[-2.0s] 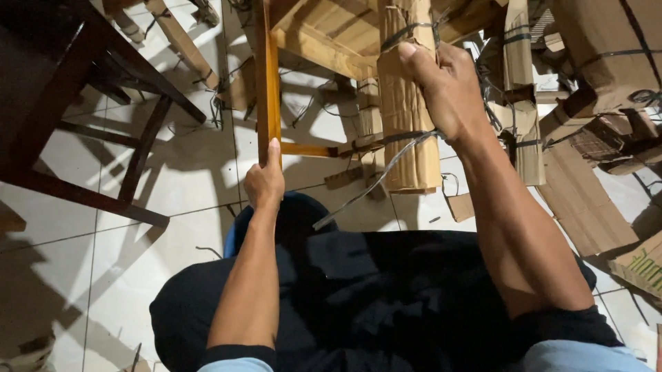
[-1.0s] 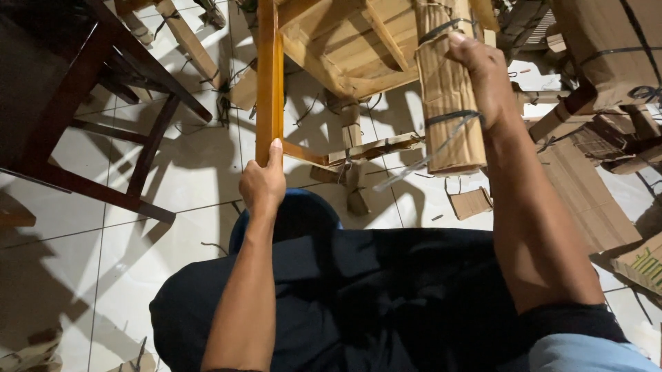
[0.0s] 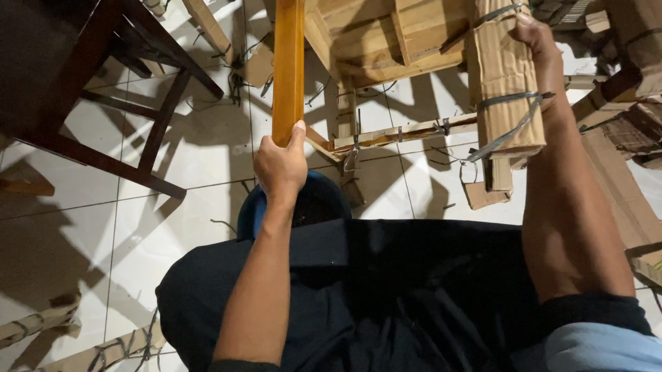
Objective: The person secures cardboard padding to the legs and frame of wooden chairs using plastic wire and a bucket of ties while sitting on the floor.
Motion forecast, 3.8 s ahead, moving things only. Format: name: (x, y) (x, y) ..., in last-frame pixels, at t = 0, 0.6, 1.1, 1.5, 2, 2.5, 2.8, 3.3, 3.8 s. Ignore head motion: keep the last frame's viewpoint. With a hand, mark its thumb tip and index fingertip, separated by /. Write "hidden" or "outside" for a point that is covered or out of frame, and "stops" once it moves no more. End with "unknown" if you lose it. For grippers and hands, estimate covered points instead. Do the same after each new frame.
light wooden chair partly wrapped in cardboard: (391, 50) (393, 62) (390, 63) (384, 68) (385, 71) (392, 65) (381, 73) (347, 74) (331, 69)
left hand: (298, 123)/(285, 144) (308, 126)/(291, 143) (313, 127)/(295, 142) (314, 128)/(298, 143) (317, 129)/(298, 144) (318, 131)/(304, 144) (303, 138)/(299, 143) (393, 232)/(379, 207) (428, 296)/(396, 304)
right hand: (520, 31)/(515, 27) (518, 44)/(534, 51) (518, 54)/(496, 56) (511, 61)/(496, 61) (512, 67)/(504, 67) (515, 68)/(505, 63) (521, 71)/(505, 63) (511, 99)/(489, 102) (504, 124)/(488, 116)

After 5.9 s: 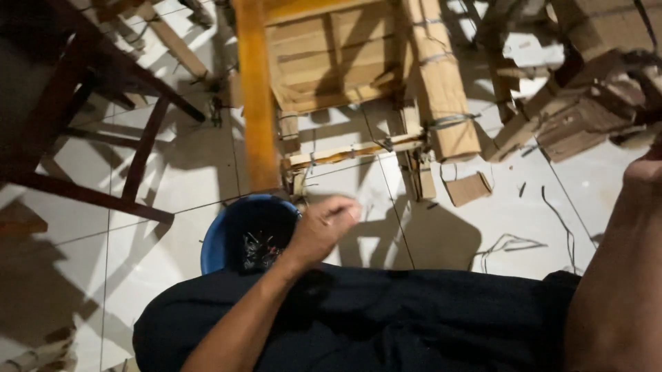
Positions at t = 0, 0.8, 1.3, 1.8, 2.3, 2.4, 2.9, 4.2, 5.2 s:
long creased cardboard sheet: hidden (177, 123) (183, 122) (179, 116) (172, 133) (173, 135) (182, 157) (184, 192) (192, 170)
blue bucket of ties: (253, 243) (253, 243) (253, 243) (253, 243) (253, 243) (253, 243) (253, 243) (260, 275) (329, 188)
left hand: (357, 213)/(361, 210) (180, 180)/(177, 164) (195, 172)/(166, 155) (216, 168)/(194, 173) (211, 179)/(195, 172) (210, 176)/(199, 171) (201, 182)/(208, 175) (318, 282)/(312, 277) (217, 211)/(242, 208)
right hand: outside (241, 196)/(241, 214) (234, 182)/(239, 176) (228, 192)/(210, 161) (205, 196)/(202, 176) (194, 202)/(195, 184) (189, 202)/(199, 209) (179, 206)/(203, 209) (187, 198)/(198, 198)

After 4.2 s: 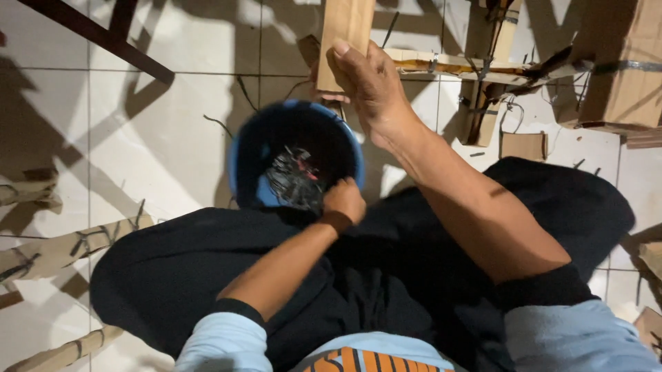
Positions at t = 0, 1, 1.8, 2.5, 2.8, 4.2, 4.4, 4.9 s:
long creased cardboard sheet: (346, 31) (360, 2) outside outside outside outside outside outside
blue bucket of ties: (296, 163) (435, 113) stops
dark plastic tie: hidden hidden hidden hidden (432, 103) (373, 44) (367, 40) (359, 33)
left hand: (356, 197)/(351, 189) (365, 80)/(374, 89) (370, 54)/(341, 19) (378, 48)/(335, 9) (377, 45)/(346, 7) outside/(326, 22) (326, 6)/(342, 35) (314, 17)/outside
right hand: (338, 48)/(350, 69) (342, 42)/(335, 48) (361, 96)/(343, 79) (415, 131)/(422, 122) (435, 103)/(423, 104) (379, 37)/(359, 38) (360, 9)/(353, 41) (355, 10)/(351, 40)

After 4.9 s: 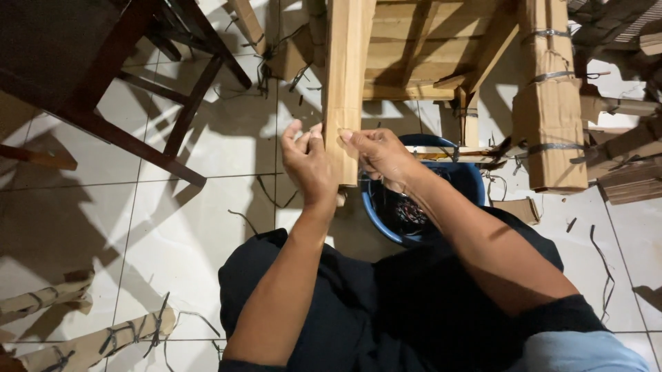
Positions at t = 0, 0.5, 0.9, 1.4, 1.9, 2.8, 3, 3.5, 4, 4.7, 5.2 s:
long creased cardboard sheet: (346, 77) (355, 71) (355, 70) (357, 68) (358, 71) stops
dark plastic tie: (350, 143) (349, 128) (356, 131) (375, 135) (374, 119) (361, 114) (359, 114) (355, 114) (362, 131) (356, 134) (352, 136)
left hand: (317, 135)/(301, 122) (342, 125)/(340, 116) (358, 124)/(360, 123) (372, 127)/(375, 125) (373, 127)/(370, 132) (356, 122)/(357, 124) (355, 122)/(355, 122) (341, 116)/(337, 107) (367, 139)/(353, 137) (342, 134)/(344, 138) (334, 128)/(332, 137)
right hand: (344, 131)/(344, 148) (347, 131)/(348, 146) (358, 137)/(364, 155) (381, 135)/(382, 149) (386, 98)/(378, 102) (365, 139)/(370, 129) (359, 138)/(361, 117) (354, 144)/(360, 142) (359, 131)/(362, 143) (361, 123)/(367, 133) (377, 124)/(373, 121)

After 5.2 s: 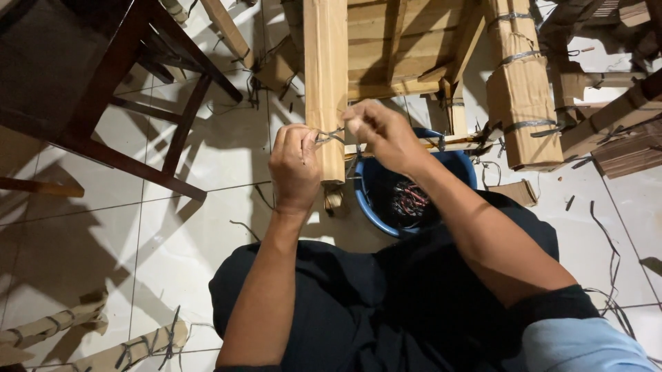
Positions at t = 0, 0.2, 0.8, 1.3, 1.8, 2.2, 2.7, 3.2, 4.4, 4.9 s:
dark plastic tie: (331, 135) (328, 136) (329, 136) (330, 134) (326, 141) (324, 139) (318, 140) (323, 147) (334, 146) (338, 129)
left hand: (312, 130)/(312, 139) (311, 130)/(312, 140) (311, 131)/(313, 141) (313, 131)/(313, 142) (306, 135)/(306, 145) (301, 139)/(299, 153) (290, 137)/(291, 150) (287, 127)/(293, 146) (320, 168)/(332, 143) (339, 136)/(341, 137)
right hand: (353, 122)/(351, 120) (341, 131)/(347, 132) (341, 125)/(347, 134) (346, 120)/(349, 126) (344, 126)/(351, 133) (347, 138)/(346, 133) (346, 127)/(345, 144) (347, 124)/(348, 139) (347, 122)/(345, 136) (350, 121)/(348, 134)

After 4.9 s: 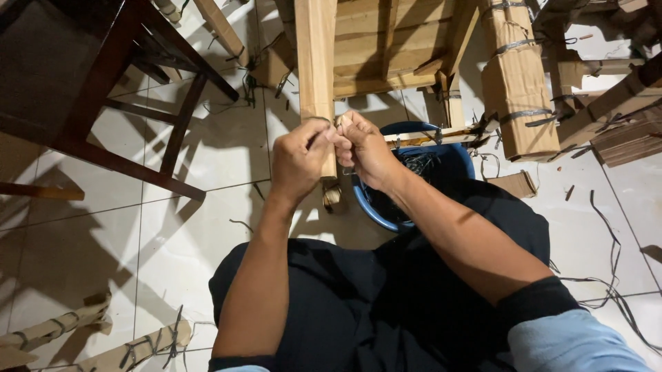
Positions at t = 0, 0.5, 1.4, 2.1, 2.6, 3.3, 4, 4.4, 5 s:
dark plastic tie: (331, 125) (340, 129) (335, 132) (331, 128) (329, 125) (320, 135) (326, 132) stops
left hand: (331, 132)/(333, 133) (333, 127)/(337, 124) (330, 128)/(332, 127) (330, 132)/(332, 129) (327, 129)/(329, 127) (305, 129)/(312, 118) (321, 138)/(306, 114) stops
right hand: (343, 117)/(341, 129) (359, 105)/(355, 125) (345, 131)/(344, 132) (340, 114)/(337, 122) (335, 134)/(337, 137) (334, 139)/(333, 145) (331, 136)/(330, 138) (328, 139)/(325, 134) (331, 121)/(332, 134)

